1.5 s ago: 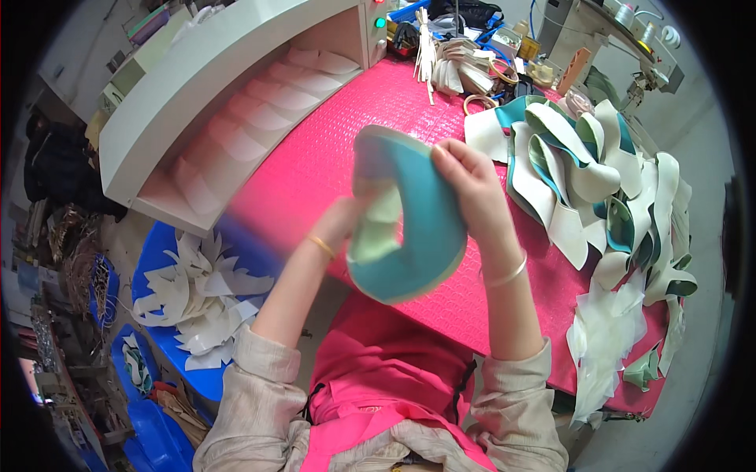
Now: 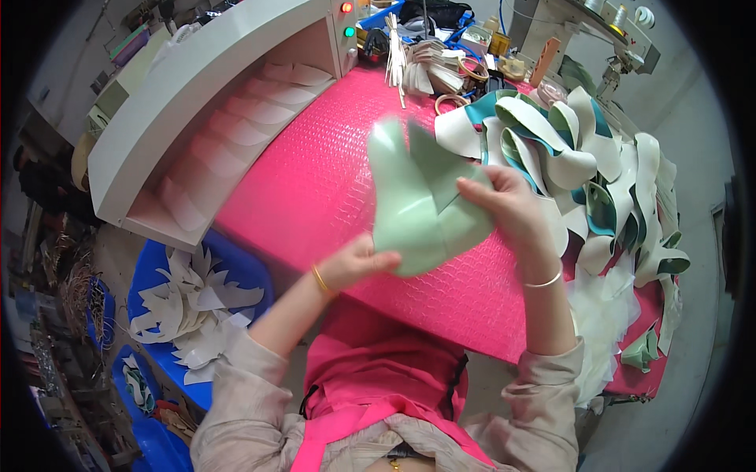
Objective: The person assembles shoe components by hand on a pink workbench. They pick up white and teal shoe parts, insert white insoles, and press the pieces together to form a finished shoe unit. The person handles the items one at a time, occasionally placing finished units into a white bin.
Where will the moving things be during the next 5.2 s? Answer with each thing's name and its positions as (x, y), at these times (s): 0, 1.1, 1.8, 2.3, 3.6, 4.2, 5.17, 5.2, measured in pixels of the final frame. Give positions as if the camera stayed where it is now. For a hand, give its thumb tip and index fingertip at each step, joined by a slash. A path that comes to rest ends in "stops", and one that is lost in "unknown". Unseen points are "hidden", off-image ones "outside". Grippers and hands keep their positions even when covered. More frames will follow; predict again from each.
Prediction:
mint green shoe upper with teal lining: (425, 203) (420, 247) (426, 229) (416, 235) (406, 230) (408, 229) (422, 217) (423, 215)
left hand: (398, 260)/(418, 248) (374, 298)/(346, 263) (434, 266)/(432, 264) (417, 276)/(417, 270) (424, 271)/(430, 254) (432, 283)/(441, 263) (466, 274)/(475, 255) (467, 274)/(476, 255)
right hand: (458, 176)/(449, 183) (481, 271)/(486, 260) (486, 264)/(484, 261) (465, 271)/(450, 258) (444, 258)/(450, 243) (453, 250)/(450, 243) (476, 242)/(473, 235) (478, 239)/(473, 231)

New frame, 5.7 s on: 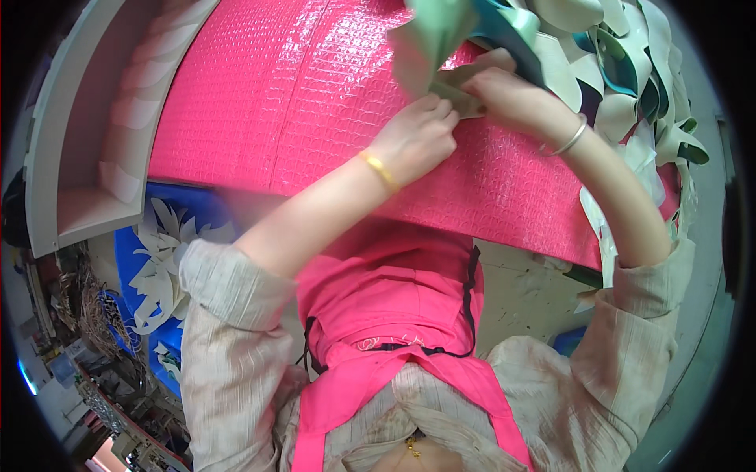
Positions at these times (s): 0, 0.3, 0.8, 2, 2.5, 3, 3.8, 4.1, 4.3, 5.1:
mint green shoe upper with teal lining: (455, 50) (440, 67) (430, 59) (401, 88) (405, 76) (415, 73) (413, 89) (417, 84) (419, 81) (439, 90)
left hand: (437, 141)/(432, 139) (431, 151)/(440, 124) (451, 143)/(454, 116) (377, 179)/(377, 158) (397, 170)/(396, 146) (391, 173)/(401, 149) (405, 183)/(404, 147) (419, 177)/(415, 145) (430, 170)/(429, 137) (461, 170)/(447, 123)
right hand: (482, 109)/(470, 99) (461, 102)/(448, 88) (464, 104)/(462, 91) (393, 133)/(379, 115) (407, 126)/(395, 112) (440, 129)/(426, 110) (412, 125)/(397, 106) (422, 118)/(415, 105) (437, 113)/(431, 106) (454, 107)/(440, 84)

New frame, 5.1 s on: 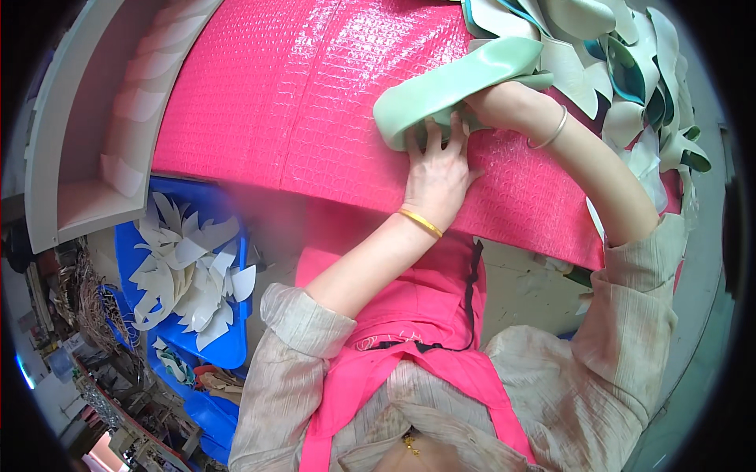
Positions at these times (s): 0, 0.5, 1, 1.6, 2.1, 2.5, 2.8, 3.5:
mint green shoe upper with teal lining: (455, 90) (455, 94) (446, 76) (429, 123) (442, 104) (451, 89) (479, 86) (464, 88)
left hand: (474, 170)/(462, 123) (458, 183)/(443, 151) (383, 168)/(383, 151) (432, 206)/(436, 168) (468, 199)/(472, 159) (481, 193)/(474, 169) (475, 184)/(478, 159) (480, 191)/(478, 164)
right hand: (468, 107)/(455, 84) (452, 161)/(434, 126) (412, 157)/(397, 134) (506, 202)/(511, 196) (504, 199)/(509, 193) (509, 191)/(508, 181) (511, 193)/(500, 168) (513, 191)/(510, 179)

